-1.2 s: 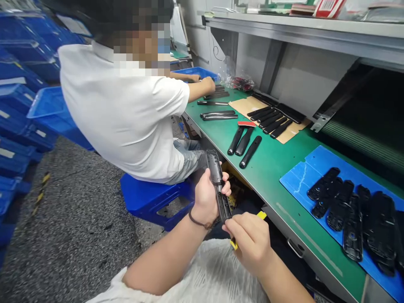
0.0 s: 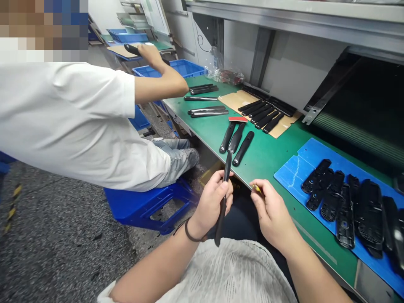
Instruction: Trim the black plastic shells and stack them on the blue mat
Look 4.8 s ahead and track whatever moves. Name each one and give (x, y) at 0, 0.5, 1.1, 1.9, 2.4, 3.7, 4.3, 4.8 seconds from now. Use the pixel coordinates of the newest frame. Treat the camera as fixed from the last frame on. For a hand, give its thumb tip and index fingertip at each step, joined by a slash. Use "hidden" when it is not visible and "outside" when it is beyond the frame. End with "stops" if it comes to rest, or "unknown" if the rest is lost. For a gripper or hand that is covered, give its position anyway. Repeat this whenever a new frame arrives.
black plastic shell: (224, 195) (232, 200) (242, 206) (239, 200) (240, 197) (213, 184) (226, 221) (232, 226)
yellow trimming knife: (258, 190) (304, 183) (285, 195) (275, 208) (274, 213) (235, 213) (250, 236) (271, 228)
right hand: (253, 195)/(248, 189) (249, 196)/(269, 186) (240, 207)/(260, 202) (231, 221)/(250, 216) (230, 230)/(249, 222) (224, 220)/(226, 203) (247, 234)/(240, 232) (225, 245)/(247, 241)

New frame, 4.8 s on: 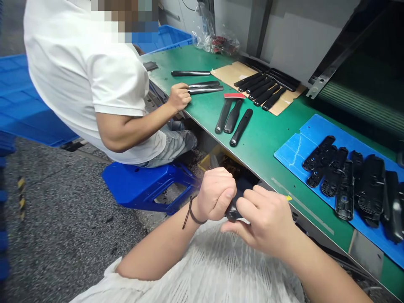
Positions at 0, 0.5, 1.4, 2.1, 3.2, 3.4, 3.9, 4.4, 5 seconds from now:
black plastic shell: (230, 205) (239, 197) (237, 212) (238, 202) (220, 175) (219, 168) (251, 145) (247, 136) (243, 124)
yellow trimming knife: (271, 205) (286, 204) (301, 186) (277, 199) (260, 212) (250, 206) (330, 182) outside outside
left hand: (238, 193)/(230, 205) (235, 177)/(235, 197) (246, 186)/(243, 205) (239, 163)/(243, 184) (207, 134)/(219, 148) (206, 131)/(217, 144) (271, 125)/(266, 129) (267, 115)/(265, 110) (345, 169)/(347, 140)
right hand: (223, 223)/(246, 219) (234, 208)/(249, 203) (249, 197)/(267, 198) (234, 210)/(248, 204) (220, 222)/(236, 223) (241, 203)/(239, 193) (302, 172)/(305, 174) (397, 70)/(403, 70) (393, 127)/(378, 127)

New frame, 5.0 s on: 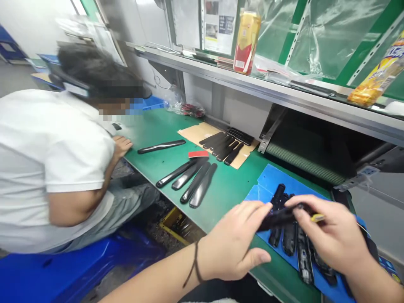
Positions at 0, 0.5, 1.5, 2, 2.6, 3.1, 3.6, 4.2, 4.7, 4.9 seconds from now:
black plastic shell: (278, 218) outside (169, 265) (180, 292) (203, 298) hidden hidden (200, 279) (200, 270) (194, 266)
yellow trimming knife: (316, 218) outside outside (244, 293) (270, 239) (268, 255) (251, 273) (242, 283) (239, 292) (233, 297)
left hand: (271, 254)/(274, 214) (216, 290)/(234, 274) (167, 240)/(178, 237) (187, 281)/(203, 246) (199, 301)/(216, 274) unknown
right hand: (296, 206)/(290, 202) (214, 300)/outside outside (217, 267)/(222, 254) (217, 291)/(245, 263) (222, 269)/(240, 262) outside/(222, 281) outside/(213, 292) outside outside

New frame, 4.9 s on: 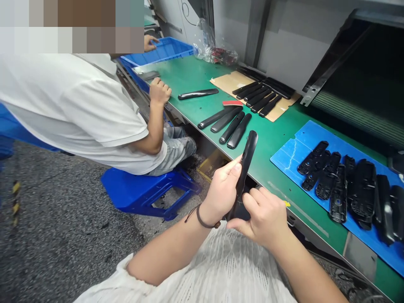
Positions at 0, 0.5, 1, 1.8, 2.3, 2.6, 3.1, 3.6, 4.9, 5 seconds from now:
black plastic shell: (241, 177) (228, 171) (208, 170) (223, 207) (227, 208) (231, 207) (235, 207) (228, 209) (231, 195) (231, 194)
yellow trimming knife: (273, 205) (265, 207) (234, 196) (252, 201) (268, 204) (276, 206) (277, 195) hidden (264, 202) (265, 203)
right hand: (225, 225)/(247, 212) (220, 215)/(239, 214) (225, 201)/(224, 187) (241, 218)/(236, 214) (222, 225)/(244, 222) (224, 223)/(242, 212) (242, 199)/(249, 206) (237, 199)/(251, 196) (227, 212)/(240, 211) (226, 212)/(239, 212)

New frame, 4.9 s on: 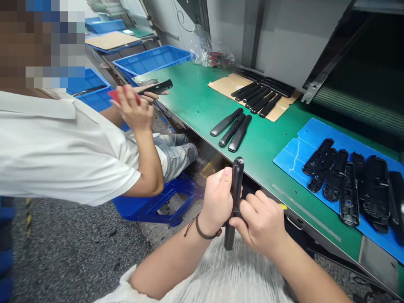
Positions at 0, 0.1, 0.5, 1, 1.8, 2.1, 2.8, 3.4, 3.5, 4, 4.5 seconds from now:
black plastic shell: (234, 203) (235, 201) (223, 189) (210, 180) (200, 181) (200, 181) (219, 197) (229, 210) (230, 210) (236, 204) (235, 199)
yellow trimming knife: (270, 208) (271, 209) (262, 212) (259, 214) (233, 190) (235, 194) (245, 214) (268, 217) (272, 218) (281, 219) (254, 209)
left hand: (231, 164)/(237, 188) (230, 162)/(237, 185) (216, 147)/(223, 171) (195, 150)/(206, 158) (187, 158)/(194, 165) (188, 159)/(195, 165) (227, 196)/(225, 205) (229, 195)/(226, 206) (229, 193)/(226, 205) (232, 187)/(225, 204) (233, 179)/(223, 202)
right hand: (231, 221)/(244, 218) (230, 221)/(244, 220) (215, 243)/(237, 228) (217, 225)/(234, 229) (236, 196)/(228, 184) (234, 202)/(232, 179) (234, 219)/(232, 210) (226, 230)/(245, 230) (227, 228)/(246, 230) (232, 226)/(249, 222) (241, 211)/(246, 207)

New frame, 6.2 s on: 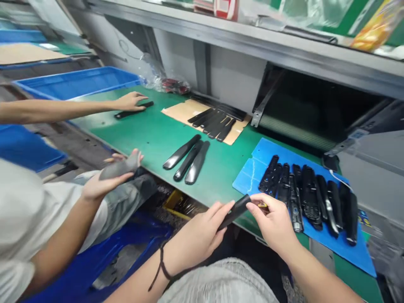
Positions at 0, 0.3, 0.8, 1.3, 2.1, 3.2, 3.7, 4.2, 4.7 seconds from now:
black plastic shell: (230, 214) (219, 168) (197, 153) (192, 161) stops
black plastic shell: hidden hidden hidden (286, 210) (147, 228) (159, 226) (167, 231) (193, 246) hidden
yellow trimming knife: (261, 205) (310, 148) (349, 142) (347, 189) (201, 246) (191, 246) (208, 215) (252, 199) (243, 210)
left hand: (219, 226)/(234, 202) (221, 173)/(222, 160) (206, 157)/(203, 146) (270, 217)/(288, 205) (140, 217)/(156, 232) (149, 244)/(172, 224) (170, 231)/(176, 200) (187, 240)/(196, 213) unknown
right hand: (248, 204)/(247, 201) (303, 152)/(306, 147) (323, 134)/(326, 132) (305, 186)/(302, 179) (188, 248)/(188, 227) (166, 252)/(166, 258) (203, 221)/(199, 217) (197, 224)/(223, 205) (193, 233)/(220, 220)

